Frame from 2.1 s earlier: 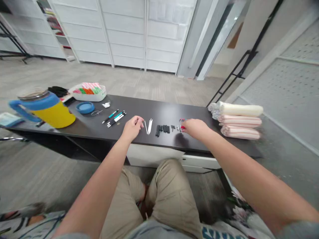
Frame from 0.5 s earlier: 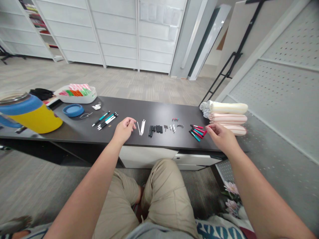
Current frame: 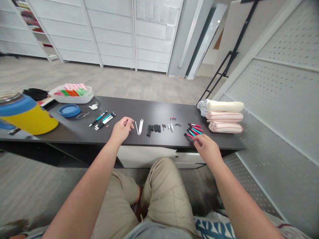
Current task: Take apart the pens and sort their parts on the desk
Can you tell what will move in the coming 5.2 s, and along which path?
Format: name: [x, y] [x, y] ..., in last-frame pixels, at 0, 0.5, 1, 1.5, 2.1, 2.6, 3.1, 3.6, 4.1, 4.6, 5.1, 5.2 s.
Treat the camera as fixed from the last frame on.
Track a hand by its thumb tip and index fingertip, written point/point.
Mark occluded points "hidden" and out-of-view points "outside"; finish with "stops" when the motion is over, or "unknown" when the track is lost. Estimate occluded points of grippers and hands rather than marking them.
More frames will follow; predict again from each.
left hand: [131, 121]/[134, 122] [132, 121]/[134, 122] [131, 120]/[133, 122] [124, 116]/[127, 119] [133, 122]/[131, 124] [139, 129]/[139, 128] [139, 129]/[137, 130] [139, 128]/[137, 130] [140, 129]/[138, 130] [139, 127]/[137, 127] [142, 132]/[139, 131] [142, 133]/[139, 129]
right hand: [196, 141]/[193, 140] [194, 142]/[192, 140] [196, 138]/[193, 137] [176, 137]/[173, 137] [143, 132]/[144, 134] [142, 135]/[144, 137] [143, 134]/[146, 136] [143, 132]/[142, 136] [142, 134]/[142, 135] [149, 129]/[146, 129] [143, 132]/[143, 132] [143, 132]/[143, 132]

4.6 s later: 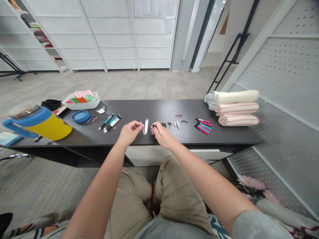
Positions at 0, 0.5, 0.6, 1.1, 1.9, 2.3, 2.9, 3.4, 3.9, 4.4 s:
black pen grip: [140, 127] [140, 131] [140, 131] [142, 132] [139, 132] [139, 132] [138, 132] [138, 132] [139, 131] [148, 134]
silver pen tip: hidden [147, 131] [147, 131] [147, 132] [186, 128] [188, 129] [182, 123] [182, 123] hidden hidden
left hand: [144, 127]/[143, 127] [148, 131]/[145, 130] [148, 132]/[145, 129] [148, 134]/[146, 130] [145, 130]/[144, 133] [144, 130]/[144, 134] [144, 130]/[143, 135] [144, 130]/[143, 135] [146, 130]/[144, 132] [151, 136]/[150, 134]
right hand: [154, 128]/[152, 129] [148, 131]/[149, 131] [148, 132]/[149, 132] [146, 132]/[147, 132] [187, 127]/[190, 127] [190, 131]/[191, 131] [183, 124]/[186, 124] [183, 124]/[185, 124] [162, 132]/[160, 131] [151, 134]/[151, 135]

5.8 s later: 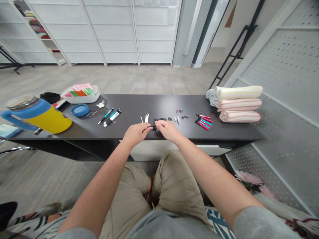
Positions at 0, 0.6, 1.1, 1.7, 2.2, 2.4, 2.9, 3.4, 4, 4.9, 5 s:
thin black inner pen tube: hidden hidden hidden hidden hidden hidden hidden hidden [155, 130] [161, 122] [162, 121]
left hand: [151, 129]/[149, 130] [152, 132]/[149, 131] [152, 131]/[148, 132] [152, 131]/[147, 133] [152, 133]/[147, 133] [152, 134]/[149, 132] [153, 132]/[148, 134] [153, 132]/[147, 134] [152, 132]/[147, 134] [146, 126]/[149, 123] [146, 126]/[149, 122]
right hand: [155, 122]/[161, 130] [150, 125]/[155, 133] [152, 123]/[158, 133] [154, 122]/[161, 132] [153, 124]/[158, 134] [150, 126]/[156, 136] [152, 124]/[158, 134] [154, 124]/[161, 133] [155, 124]/[164, 132] unknown

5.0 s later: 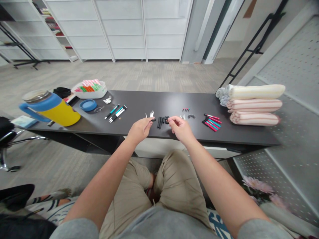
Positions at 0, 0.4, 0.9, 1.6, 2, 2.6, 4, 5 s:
black pen grip: [153, 120] [153, 120] [156, 126] hidden hidden hidden [151, 131] [151, 131]
thin black inner pen tube: [167, 119] [169, 116] [162, 127] [168, 128] [166, 126] hidden hidden [171, 126]
left hand: [151, 124]/[155, 119] [151, 124]/[153, 118] [154, 128]/[155, 127] [158, 136]/[158, 128] [158, 133]/[157, 127] [157, 132]/[155, 129] [156, 130]/[155, 129] [155, 130]/[154, 130]
right hand: [169, 120]/[168, 122] [171, 118]/[172, 117] [164, 127]/[161, 126] [161, 129]/[161, 122] [166, 129]/[164, 122] [180, 122]/[177, 117] [177, 121]/[180, 122] [169, 127]/[171, 123]

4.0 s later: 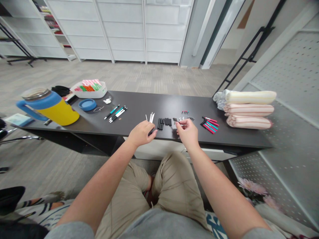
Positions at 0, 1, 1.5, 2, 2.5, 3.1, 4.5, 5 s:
thin black inner pen tube: hidden [171, 127] [166, 131] [164, 131] [166, 127] stops
right hand: [177, 122]/[179, 124] [169, 129]/[170, 125] [167, 130]/[168, 130] [166, 128]/[168, 130] [216, 154]/[218, 157] outside outside outside

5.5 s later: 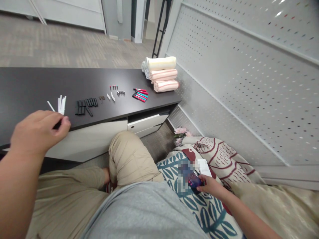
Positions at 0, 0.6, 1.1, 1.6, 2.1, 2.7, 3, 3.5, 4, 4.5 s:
left hand: [65, 120]/[61, 123] [66, 120]/[62, 123] [66, 120]/[61, 124] [66, 120]/[62, 123] [66, 120]/[61, 123] [66, 120]/[61, 123] [66, 120]/[62, 123] [66, 120]/[62, 123] [84, 142]/[83, 142] [127, 184]/[121, 192]

